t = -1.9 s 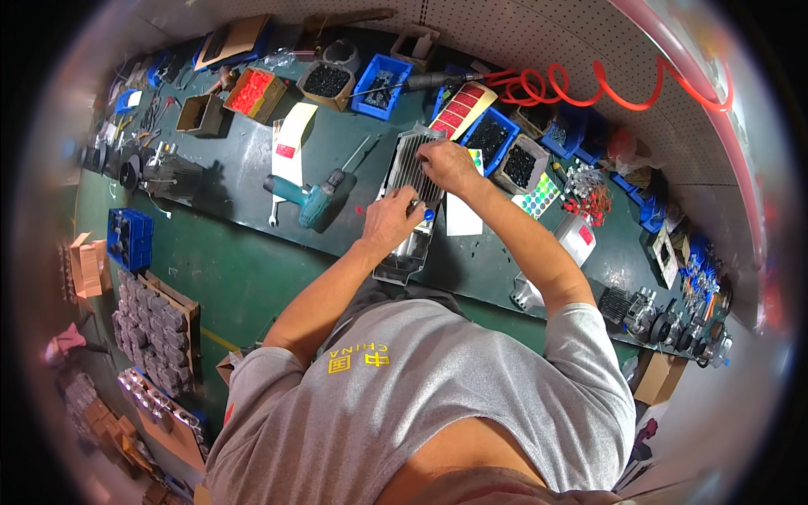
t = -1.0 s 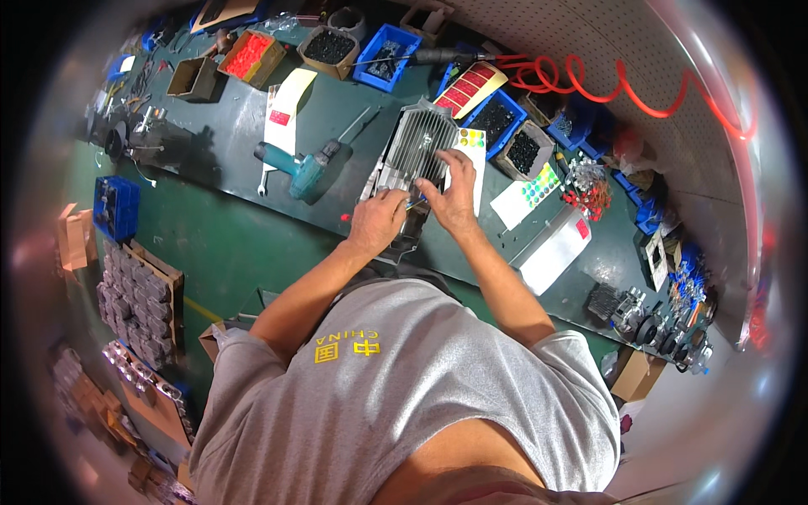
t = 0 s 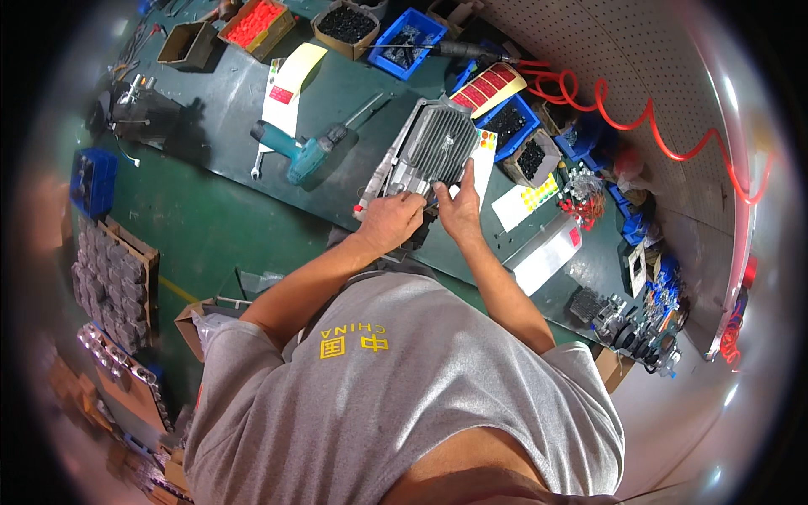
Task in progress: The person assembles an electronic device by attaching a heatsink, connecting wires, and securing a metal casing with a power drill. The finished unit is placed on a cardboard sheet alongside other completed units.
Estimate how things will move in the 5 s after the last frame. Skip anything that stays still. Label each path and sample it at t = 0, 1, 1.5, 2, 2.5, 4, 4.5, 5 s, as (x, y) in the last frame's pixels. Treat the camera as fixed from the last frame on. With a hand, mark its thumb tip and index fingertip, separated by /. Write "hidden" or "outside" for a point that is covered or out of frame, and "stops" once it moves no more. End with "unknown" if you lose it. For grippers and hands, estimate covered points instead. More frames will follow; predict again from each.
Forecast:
silver wrench: (259, 160) (259, 160) (259, 160) (259, 158) (258, 156) (411, 220) stops
left hand: (420, 211)/(420, 203) (416, 211)/(416, 205) (418, 210)/(416, 205) (283, 160)/(278, 151) (261, 161)/(252, 153) (408, 232)/(402, 206) (416, 231)/(407, 206) (418, 227)/(412, 202)
right hand: (439, 185)/(473, 161) (433, 184)/(470, 162) (436, 184)/(470, 165) (440, 184)/(473, 162) (439, 185)/(474, 164) (423, 187)/(465, 161) (415, 190)/(465, 161) (412, 190)/(459, 163)

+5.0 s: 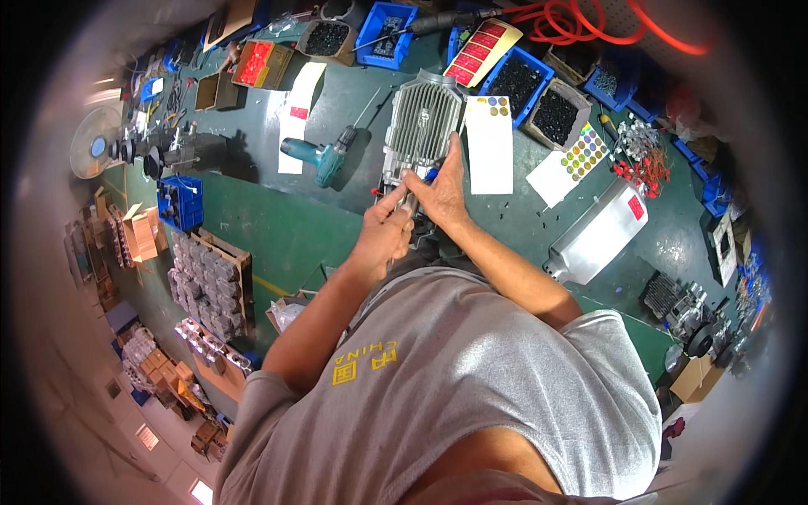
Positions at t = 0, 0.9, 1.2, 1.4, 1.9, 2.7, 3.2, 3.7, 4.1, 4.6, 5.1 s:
silver wrench: (404, 203) (404, 198) (401, 195) (391, 189) (413, 195) (413, 194) (418, 192) (411, 173) (413, 194) (417, 187) (407, 170)
left hand: (410, 210)/(410, 186) (409, 202)/(409, 184) (409, 199)/(411, 185) (396, 198)/(403, 180) (422, 201)/(419, 180) (423, 194)/(420, 183) (424, 198)/(416, 183) (413, 185)/(411, 172) (420, 207)/(416, 189) (425, 193)/(424, 186) (406, 180)/(403, 188)
right hand: (408, 174)/(458, 136) (408, 170)/(456, 140) (407, 169)/(456, 138) (420, 168)/(457, 138) (439, 153)/(457, 136) stops

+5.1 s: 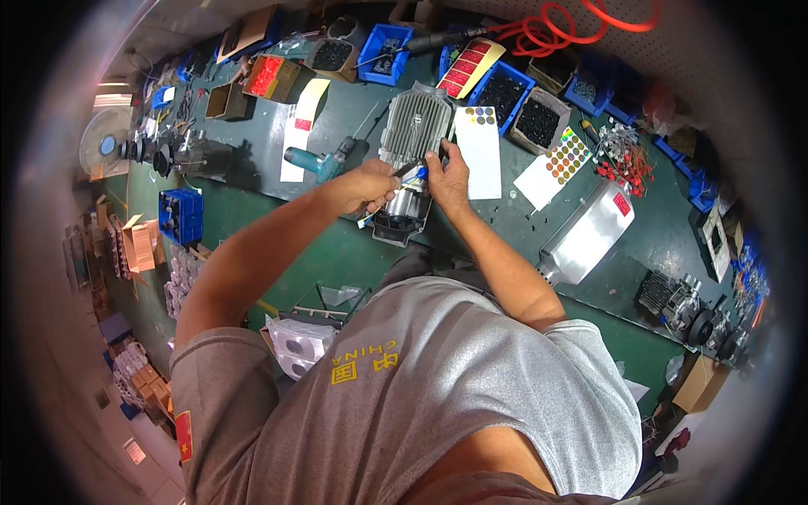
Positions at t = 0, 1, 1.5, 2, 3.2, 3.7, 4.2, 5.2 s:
silver wrench: (400, 172) (410, 192) (402, 166) (368, 188) (358, 180) stops
left hand: (400, 181)/(397, 188) (412, 193)/(419, 202) (403, 176)/(393, 182) (374, 203)/(376, 204) (368, 143)/(372, 143) (483, 267)/(479, 267) (431, 291)/(429, 287) (429, 408)/(459, 390)
right hand: (430, 156)/(442, 144) (432, 155)/(444, 144) (431, 154)/(443, 143) (435, 156)/(444, 145) (480, 306)/(481, 305) (382, 349)/(381, 348) (390, 363)/(393, 366) (440, 406)/(448, 412)

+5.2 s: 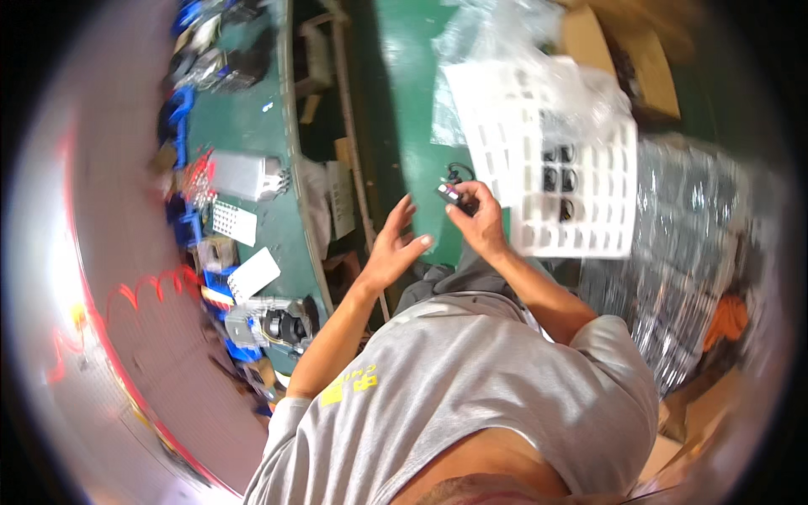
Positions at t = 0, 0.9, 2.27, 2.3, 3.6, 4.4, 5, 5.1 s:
black control module with cable: (457, 196) (259, 333) (256, 367) (258, 364) (273, 363) (304, 371) (315, 371) (318, 370)
left hand: (429, 238)/(408, 201) (293, 355)/(273, 337) (239, 384)/(234, 386) (240, 383)/(236, 385) (278, 365)/(250, 360) (313, 376)/(285, 369) (323, 367)/(306, 367) (327, 367)/(306, 366)
right hand: (451, 210)/(458, 191) (245, 322)/(246, 315) (220, 370)/(234, 367) (223, 370)/(238, 367) (256, 338)/(261, 342) (287, 349)/(292, 346) (304, 346)/(306, 342) (294, 341)/(297, 338)

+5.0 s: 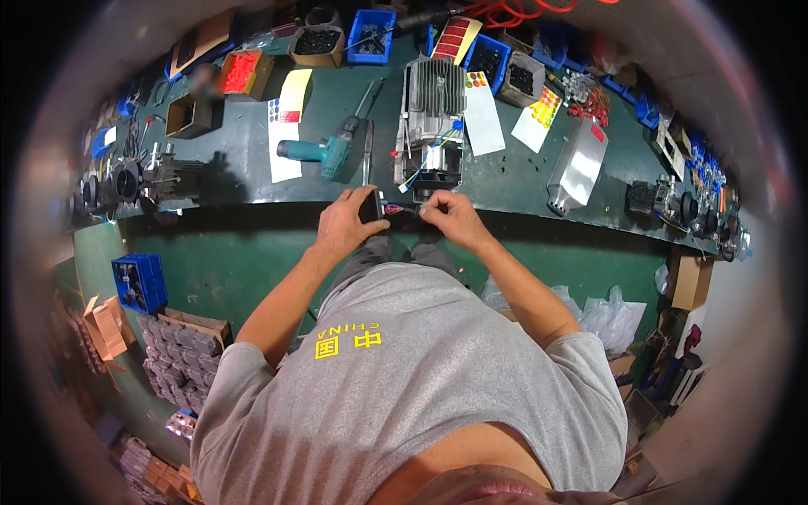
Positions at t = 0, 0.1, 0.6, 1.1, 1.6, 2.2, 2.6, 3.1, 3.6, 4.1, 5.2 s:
black control module with cable: (372, 208) (376, 215) (380, 216) (401, 157) (419, 137) (425, 134) (427, 134) (429, 135) (439, 163) (482, 181) (490, 171)
left hand: (384, 227)/(375, 189) (385, 234)/(382, 195) (386, 237)/(387, 197) (408, 176)/(407, 135) (422, 159)/(429, 116) (430, 155)/(438, 113) (433, 156)/(436, 113) (433, 154)/(436, 105) (438, 182)/(452, 136) (413, 158)/(407, 142) (466, 154)/(467, 147)
right hand: (423, 213)/(426, 216) (426, 193)/(427, 196) (405, 184)/(405, 181) (432, 129)/(429, 128) (450, 127)/(446, 133) (453, 127)/(449, 132) (454, 126)/(449, 132) (446, 129)/(446, 138) (459, 156)/(458, 162) (491, 173)/(486, 180) (500, 160)/(487, 169)

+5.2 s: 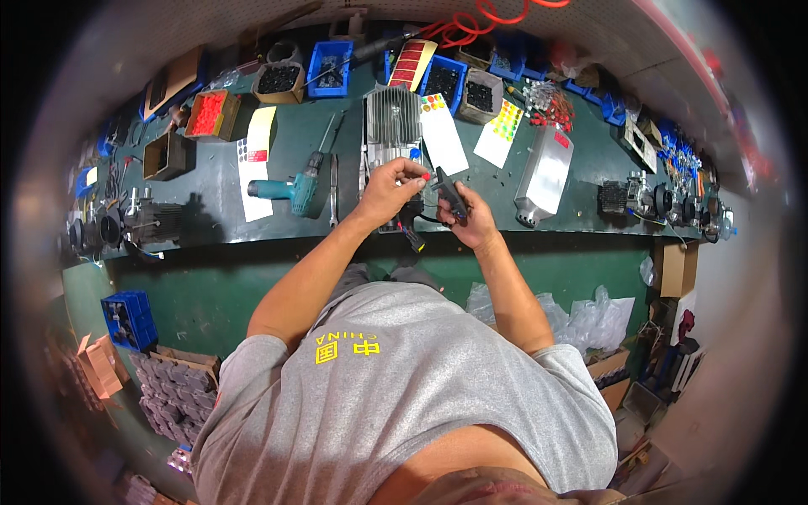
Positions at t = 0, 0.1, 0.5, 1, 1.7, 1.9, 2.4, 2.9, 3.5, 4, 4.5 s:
black control module with cable: (451, 196) (451, 196) (452, 197) (451, 197) (451, 196) (449, 198) (431, 215) (455, 192) (447, 193) (437, 199) (433, 200)
left hand: (424, 182)/(425, 175) (424, 183)/(426, 175) (426, 184)/(429, 176) (426, 184)/(428, 176) (427, 183)/(430, 175) (422, 186)/(423, 181) (414, 205)/(407, 205) (364, 154)/(360, 145) (402, 185)/(404, 173) (413, 195)/(411, 186) (411, 196)/(408, 187)
right hand: (460, 183)/(448, 193) (460, 184)/(448, 193) (462, 182)/(446, 193) (460, 183)/(449, 192) (460, 183)/(447, 192) (456, 185)/(445, 194) (436, 203)/(435, 209) (466, 180)/(456, 192) (452, 183)/(438, 194) (445, 186)/(433, 196) (440, 186)/(430, 197)

